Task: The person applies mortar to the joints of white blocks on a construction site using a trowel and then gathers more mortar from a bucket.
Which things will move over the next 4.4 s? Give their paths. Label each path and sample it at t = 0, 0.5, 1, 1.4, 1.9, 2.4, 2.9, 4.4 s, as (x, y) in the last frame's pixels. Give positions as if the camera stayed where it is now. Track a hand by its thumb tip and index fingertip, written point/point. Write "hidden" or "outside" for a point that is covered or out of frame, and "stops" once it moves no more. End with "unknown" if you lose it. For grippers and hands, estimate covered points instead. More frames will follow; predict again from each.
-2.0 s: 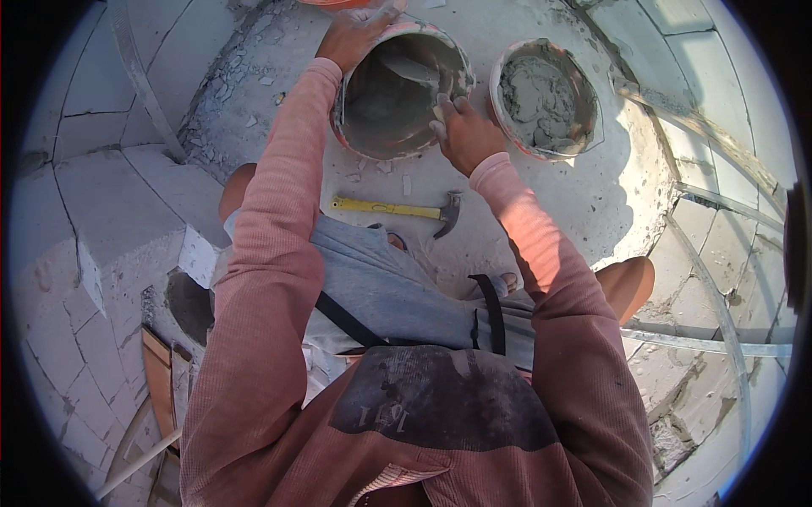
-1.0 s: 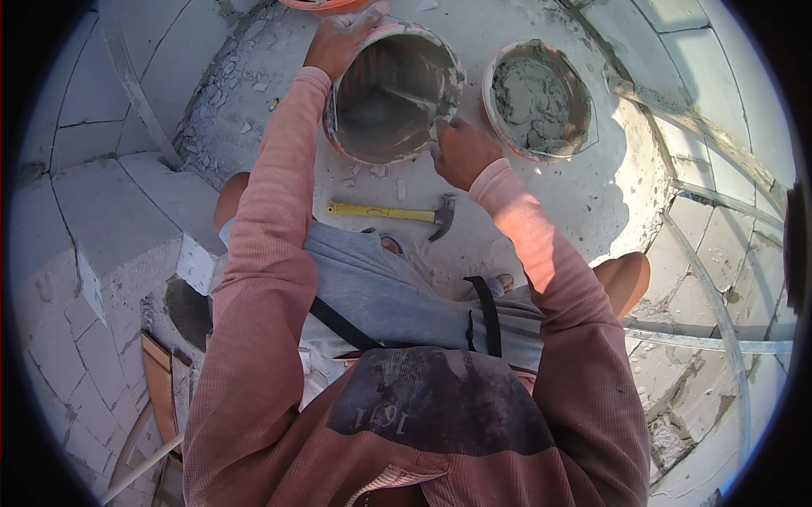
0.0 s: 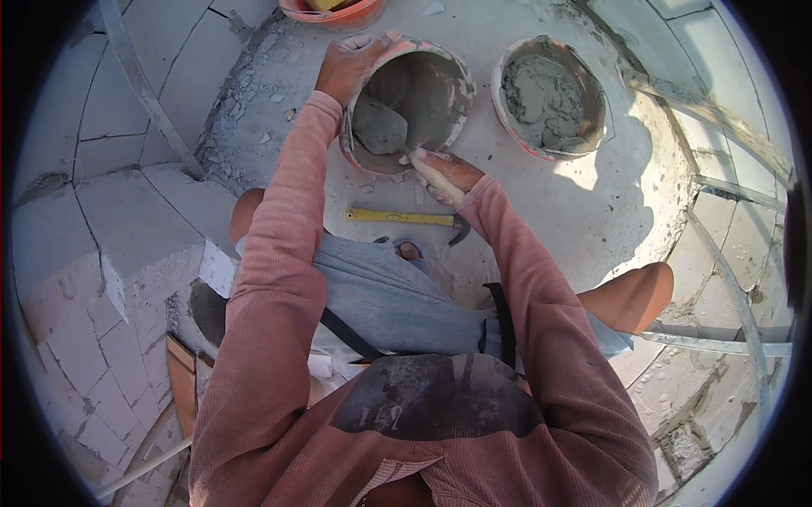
steel trowel with pale wooden handle: (392, 139) (546, 131) (466, 182) (454, 165) (458, 120) (525, 131) (460, 214) (414, 126)
nearly empty orange bucket: (407, 108) (387, 89) (390, 90) (395, 96) (390, 102) (389, 88) (378, 85) (394, 100)
left hand: (392, 35)/(399, 40) (342, 15)/(349, 22) (345, 14)/(348, 24) (373, 25)/(371, 29) (369, 27)/(367, 36) (346, 13)/(343, 23) (324, 15)/(323, 28) (375, 17)/(366, 32)
right hand: (424, 147)/(413, 167) (525, 177)/(525, 170) (435, 233)/(464, 204) (475, 218)/(485, 188) (490, 164)/(502, 139) (506, 156)/(486, 171) (474, 228)/(460, 258) (456, 163)/(446, 138)

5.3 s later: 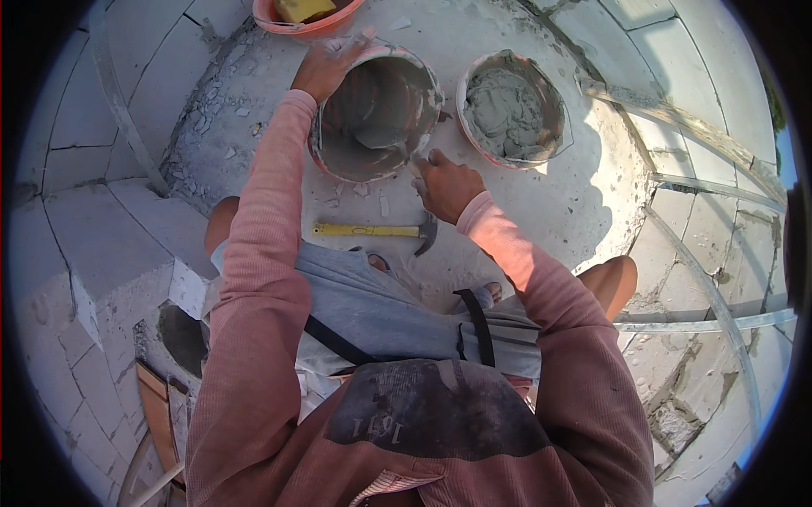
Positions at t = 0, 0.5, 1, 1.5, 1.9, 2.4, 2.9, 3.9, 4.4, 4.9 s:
steel trowel with pale wooden handle: (391, 138) (379, 150) (425, 132) (470, 185) (540, 228) (582, 82) (581, 131) (537, 165) (541, 96) (561, 112)
nearly empty orange bucket: (377, 112) (384, 117) (311, 95) (207, 133) stops
bucket full of gray mortar: (511, 110) (511, 110) (511, 110) (511, 110) (515, 113) (508, 135) (527, 140) (493, 131) stops
left hand: (373, 30)/(363, 47) (398, 42)/(385, 51) (243, 52)/(241, 65) (380, 15)/(357, 6) (478, 49)/(469, 49) (427, 123)/(423, 121) (419, 69)/(414, 91) (444, 139)/(440, 151) (445, 130)/(438, 141) (438, 126)/(434, 140)
right hand: (423, 180)/(423, 153) (391, 174)/(399, 166) (463, 176)/(437, 179) (450, 246)/(474, 221) (501, 261)/(515, 255) (576, 100)/(562, 100) (570, 204)/(553, 190) (591, 194)/(598, 186) (597, 94)/(584, 79) (590, 125)/(619, 150)

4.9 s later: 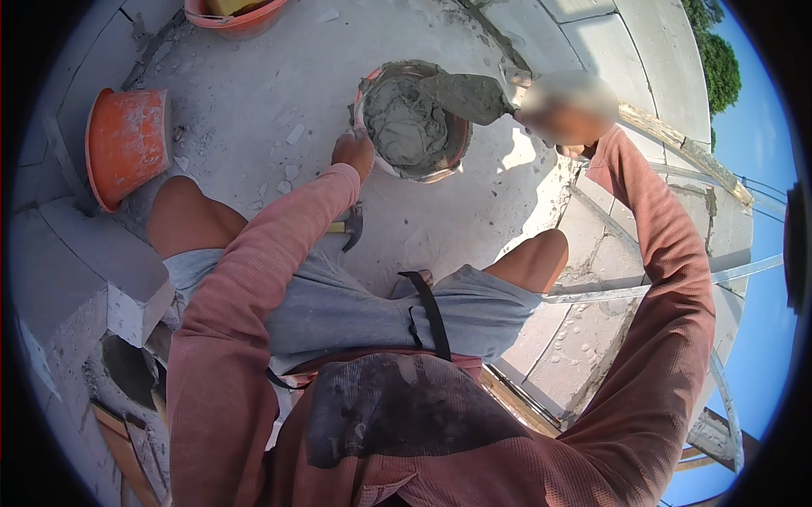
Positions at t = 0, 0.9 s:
steel trowel with pale wooden handle: (487, 100) (482, 118)
left hand: (360, 118)/(356, 133) (413, 101)/(410, 81)
right hand: (517, 112)/(546, 134) (519, 150)/(534, 153)

